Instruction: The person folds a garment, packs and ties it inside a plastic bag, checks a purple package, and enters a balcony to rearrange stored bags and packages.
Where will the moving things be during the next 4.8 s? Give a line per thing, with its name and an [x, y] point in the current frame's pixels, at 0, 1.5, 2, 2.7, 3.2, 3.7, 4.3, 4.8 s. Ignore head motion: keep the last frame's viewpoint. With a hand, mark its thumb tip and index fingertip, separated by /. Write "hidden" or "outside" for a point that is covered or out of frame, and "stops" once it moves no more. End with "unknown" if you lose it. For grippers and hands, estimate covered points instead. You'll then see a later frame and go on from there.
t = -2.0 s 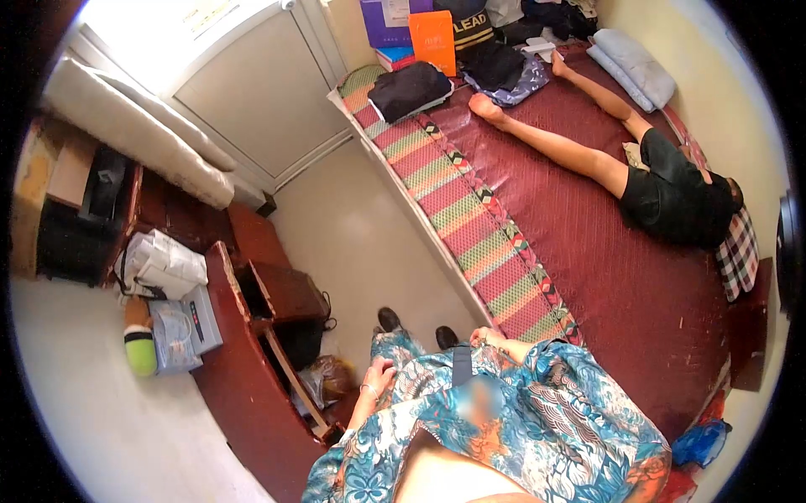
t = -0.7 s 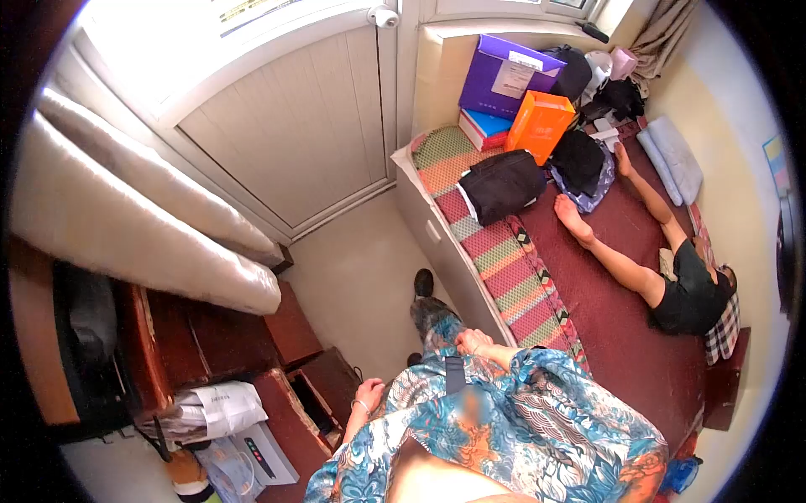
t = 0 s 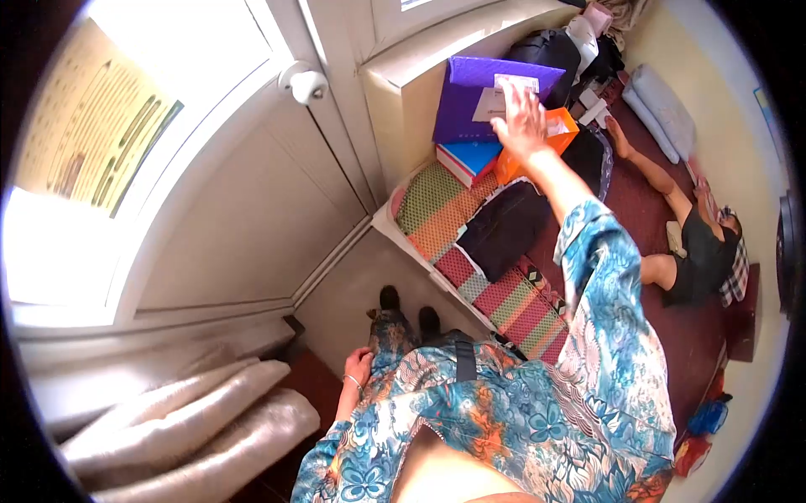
purple padded mailer: [491, 101] [489, 151] [481, 176] [461, 207] [439, 205] [418, 172] [543, 114] [621, 128]
left hand: [369, 353]/[368, 349] [443, 149]/[458, 132] [426, 194]/[438, 183] [415, 222]/[419, 212] [410, 202]/[414, 190] [421, 171]/[427, 152] [354, 249]/[357, 236] [366, 234]/[371, 222]
right hand: [498, 117]/[505, 80] [488, 78]/[488, 76] [492, 96]/[484, 93] [462, 129]/[451, 125] [436, 152]/[436, 123] [472, 127]/[467, 124] [570, 77]/[562, 76] [664, 123]/[668, 96]

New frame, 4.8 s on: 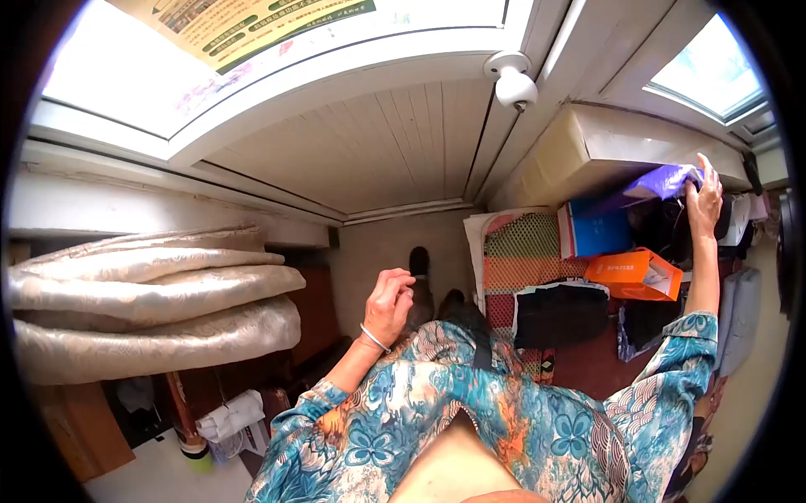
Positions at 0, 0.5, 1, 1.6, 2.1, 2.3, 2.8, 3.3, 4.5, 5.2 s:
purple padded mailer: [655, 186] [673, 252] stops
white door with glass pane and poster: [321, 82] [321, 82] [421, 87] [459, 79] [470, 87] [465, 98] [455, 114] [436, 126] [474, 193] [442, 161]
left hand: [407, 293]/[412, 282] [406, 272]/[411, 261] [394, 162]/[403, 144] [385, 109]/[388, 75] [444, 77]/[447, 66] [447, 93]/[445, 83] [432, 111]/[439, 106] [423, 130]/[428, 116] [405, 147]/[400, 136] [371, 124]/[357, 123]
right hand: [695, 180]/[700, 153] [675, 144]/[673, 118] [605, 162]/[627, 144] [623, 165]/[637, 162] [644, 168]/[636, 169] [644, 176]/[636, 181] [635, 185]/[629, 186] [613, 195]/[628, 188] [621, 182]/[628, 182] [570, 123]/[579, 121]

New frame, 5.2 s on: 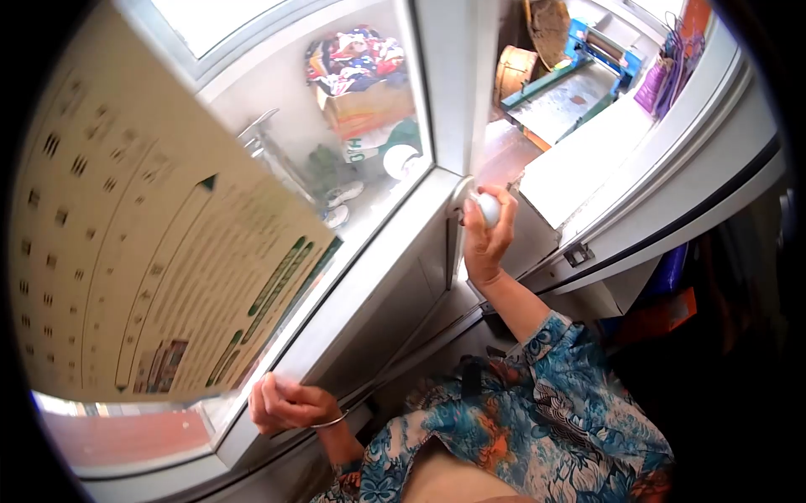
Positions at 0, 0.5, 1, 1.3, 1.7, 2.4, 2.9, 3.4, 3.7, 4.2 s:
white door with glass pane and poster: [359, 296] [295, 287] [262, 279] [234, 323] [236, 329] [236, 332] [226, 352] [226, 427] [208, 437] [225, 449]
left hand: [276, 383]/[267, 377] [243, 372]/[235, 368] [240, 359]/[237, 363] [236, 376]/[228, 377] [252, 361]/[236, 363] [213, 390]/[211, 400] [278, 301]/[304, 286] [216, 270]/[244, 248] [196, 266]/[216, 242] [227, 287]/[249, 248]
right hand: [472, 202]/[484, 190] [375, 175]/[388, 159] [306, 188]/[314, 166] [261, 219]/[264, 193] [263, 218]/[267, 193] [256, 230]/[256, 195] [273, 281]/[232, 240] [343, 226]/[307, 221] [362, 231]/[337, 232] [390, 223]/[372, 240]

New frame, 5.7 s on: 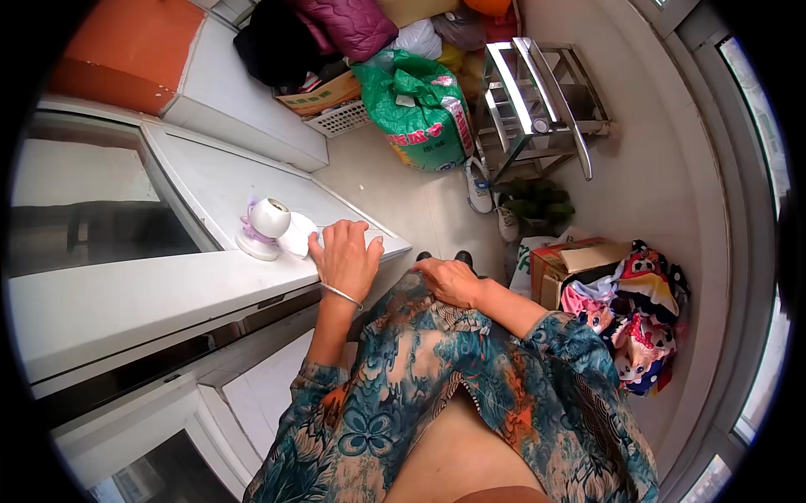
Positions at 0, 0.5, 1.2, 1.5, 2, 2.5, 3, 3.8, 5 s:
white door with glass pane and poster: [189, 189] [180, 214] [322, 26] stops
left hand: [376, 241]/[363, 227] [342, 286]/[330, 275] [285, 316]/[286, 316] [357, 280]/[357, 275] [325, 182]/[327, 179] [326, 171]/[329, 171] [341, 146]/[342, 146] outside outside
right hand: [427, 279]/[417, 267] [414, 296]/[404, 289] [421, 271]/[414, 267] [422, 233]/[416, 230] [380, 164]/[378, 163] [408, 86]/[404, 79] [481, 49]/[485, 48] [481, 34]/[483, 32] [472, 17]/[472, 16]

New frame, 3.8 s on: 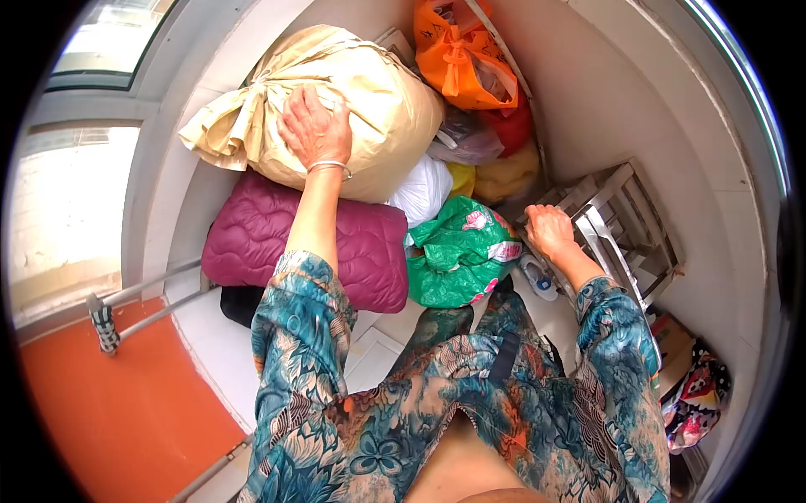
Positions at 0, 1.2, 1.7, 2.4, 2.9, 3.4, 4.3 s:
orange tied bag: [463, 60] [463, 60] [431, 74] [466, 102] [501, 168] [497, 167] [492, 169]
left hand: [341, 103]/[313, 86] [310, 120]/[293, 104] [309, 121]/[292, 107] [304, 128]/[289, 113] stops
right hand: [533, 223]/[534, 217] [518, 201]/[515, 193] [440, 121]/[436, 107] [508, 120]/[501, 117] [527, 231]/[524, 226] [522, 229]/[516, 225] [485, 176]/[493, 137]

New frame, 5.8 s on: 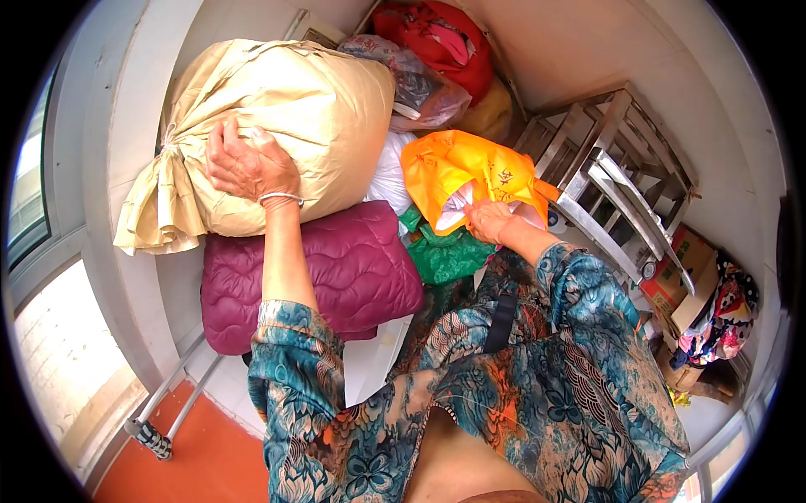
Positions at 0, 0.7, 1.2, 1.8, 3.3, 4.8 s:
gray patterned plastic bag: [382, 58] [382, 58] [382, 58] [382, 58] [362, 50] [430, 45]
left hand: [260, 129]/[233, 118] [260, 129]/[235, 117] [259, 128]/[234, 116] [257, 148]/[233, 129] [232, 177]/[216, 161] [230, 233]/[207, 237]
right hand: [473, 225]/[471, 215] [465, 226]/[463, 211] [453, 225]/[448, 210] [465, 288]/[461, 272] [381, 63]/[389, 39] [488, 69]/[486, 56]

